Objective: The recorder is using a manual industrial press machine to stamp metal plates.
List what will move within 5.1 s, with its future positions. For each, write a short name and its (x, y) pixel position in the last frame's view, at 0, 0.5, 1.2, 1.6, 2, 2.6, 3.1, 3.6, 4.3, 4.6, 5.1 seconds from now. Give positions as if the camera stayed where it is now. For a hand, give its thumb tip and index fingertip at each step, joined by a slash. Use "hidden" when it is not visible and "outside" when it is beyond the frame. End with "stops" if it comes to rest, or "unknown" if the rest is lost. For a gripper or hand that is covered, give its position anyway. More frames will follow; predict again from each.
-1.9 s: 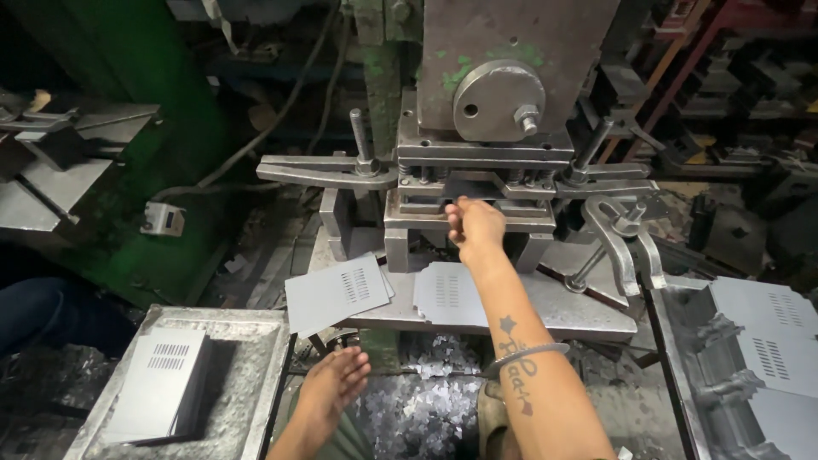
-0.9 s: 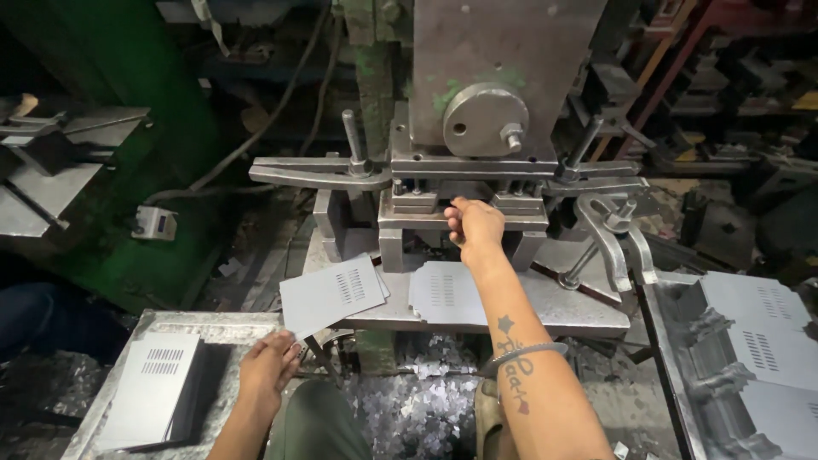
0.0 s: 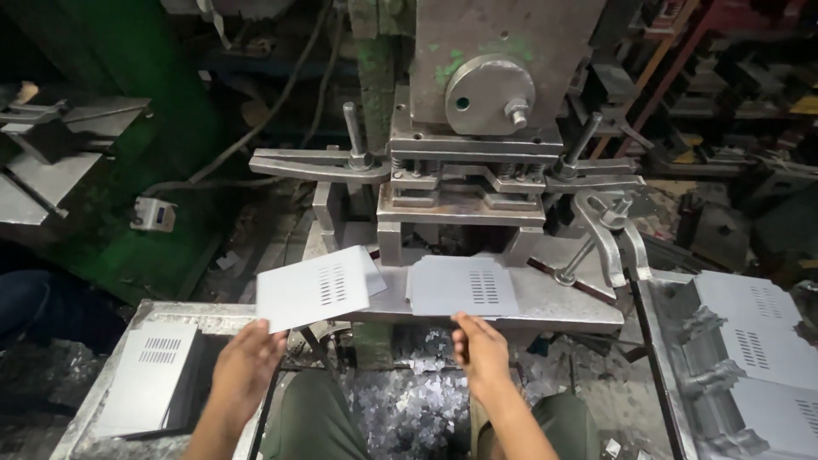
slotted grey metal plate: (463, 285) (441, 292) (462, 289) (458, 291) (469, 332) (456, 207) (462, 186) (464, 184) (462, 185) (461, 189) (458, 281)
slotted grey metal plate: (313, 289) (464, 224) (336, 292) (343, 293) (335, 286) (335, 286) (335, 286) (335, 286) (328, 292) (320, 304) (326, 288)
left hand: (261, 326)/(267, 320) (411, 242)/(413, 241) (289, 306)/(288, 306) (357, 276)/(356, 261) (412, 288)/(419, 289) (405, 229)/(411, 233) (349, 303)/(359, 302) (304, 292)/(309, 288) (271, 315)/(277, 314) (268, 323)/(271, 329) (274, 318)/(284, 316)
right hand: (463, 317)/(458, 324) (463, 264)/(454, 259) (509, 311)/(515, 306) (513, 273)/(512, 262) (489, 260)/(475, 260) (462, 227)/(454, 231) (459, 194)/(455, 196) (469, 192)/(464, 193) (470, 190)/(460, 195) (467, 199)/(463, 198) (472, 309)/(465, 313)

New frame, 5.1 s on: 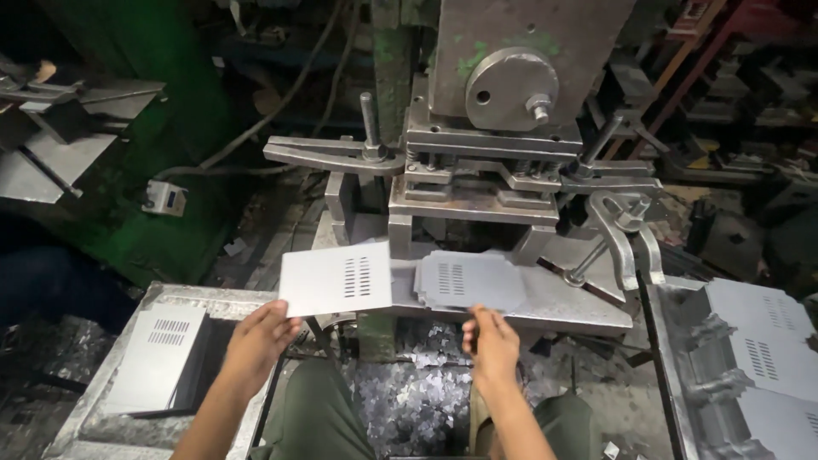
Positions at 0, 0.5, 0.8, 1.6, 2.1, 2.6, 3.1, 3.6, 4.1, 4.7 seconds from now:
slotted grey metal plate: (335, 280) (474, 215) (480, 183) (478, 183) (474, 241) (472, 240) (474, 216) (479, 183) stops
left hand: (280, 307)/(289, 305) (415, 222)/(422, 228) (397, 246)/(404, 253) (365, 287)/(377, 286) (358, 259)/(368, 262) (417, 239)/(414, 241) (440, 235)/(438, 232) (387, 275)/(395, 277) (317, 334)/(331, 331) (300, 304)/(304, 310)
right hand: (480, 308)/(472, 312) (470, 246)/(463, 247) (466, 197)/(465, 197) (479, 188)/(474, 191) (495, 251)/(497, 269) (503, 275)/(493, 268) (477, 240)/(469, 246) (469, 193)/(465, 194) (478, 190)/(474, 193) (480, 190)/(473, 192)

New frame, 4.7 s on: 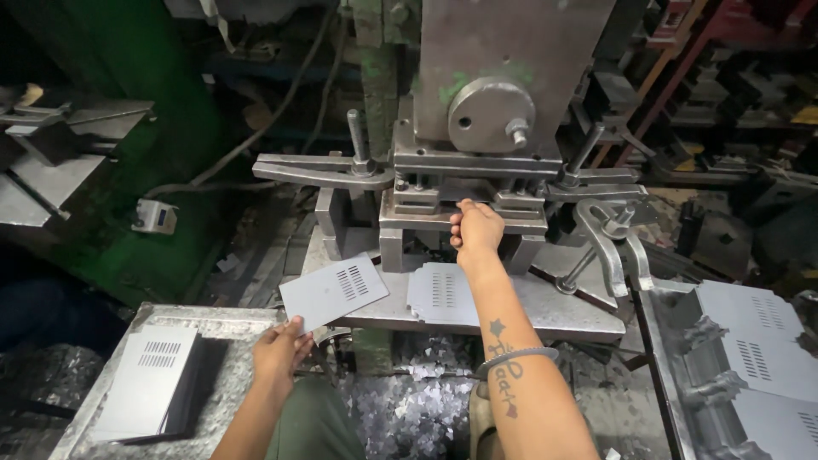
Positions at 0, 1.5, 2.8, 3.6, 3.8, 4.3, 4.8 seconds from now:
slotted grey metal plate: (467, 197) (444, 293) stops
slotted grey metal plate: (334, 293) (467, 232) (469, 194) (450, 297) (452, 328) (460, 223) (468, 193)
left hand: (293, 320)/(297, 327) (403, 233)/(416, 242) (354, 297)/(361, 295) (351, 272)/(368, 280) (399, 272)/(405, 282) (411, 226)/(417, 233) (345, 333)/(359, 333)
right hand: (467, 202)/(461, 204) (464, 256)/(453, 256) (465, 202)/(460, 202) (491, 287)/(487, 300) (489, 297)/(472, 301) (464, 247)/(453, 246) (457, 201)/(450, 203)

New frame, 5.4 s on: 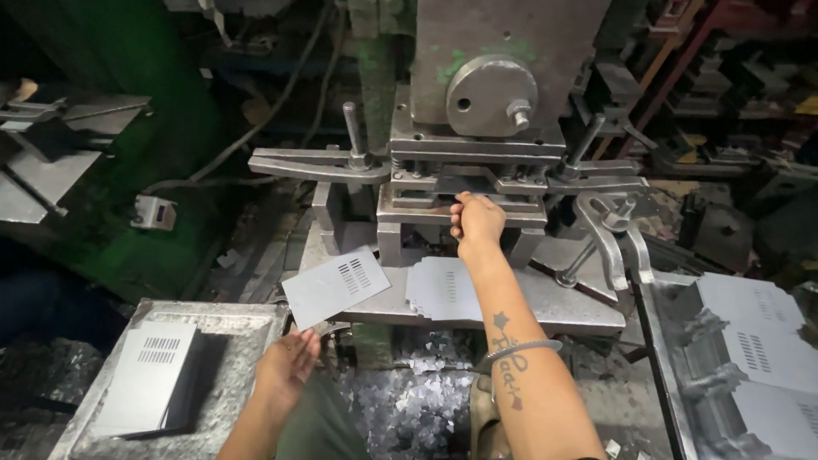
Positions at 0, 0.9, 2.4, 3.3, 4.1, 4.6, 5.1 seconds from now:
slotted grey metal plate: (465, 189) (465, 217) (446, 290) stops
slotted grey metal plate: (335, 286) (314, 303) (468, 185) (470, 187) (460, 283) (463, 201) (464, 189)
left hand: (291, 339)/(303, 331) (273, 337)/(276, 334) (340, 358)/(350, 356) (309, 371)/(320, 366) (409, 245)/(414, 249) (400, 226)/(412, 231) (343, 352)/(354, 352)
right hand: (464, 198)/(461, 196) (471, 240)/(467, 245) (466, 193)/(461, 195) (470, 195)/(464, 197) (494, 261)/(486, 265) (457, 215)/(448, 216) (461, 197)/(456, 198)

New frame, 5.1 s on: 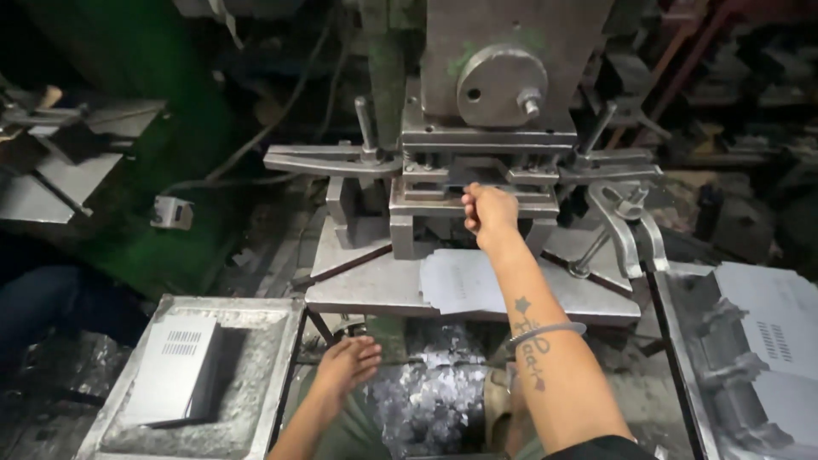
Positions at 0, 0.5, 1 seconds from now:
slotted grey metal plate: (478, 178) (480, 182) (480, 216)
left hand: (360, 343)/(371, 342) (340, 362)/(352, 358) (359, 367)/(365, 362)
right hand: (474, 187)/(470, 189) (481, 187)/(473, 191) (491, 244)/(487, 252)

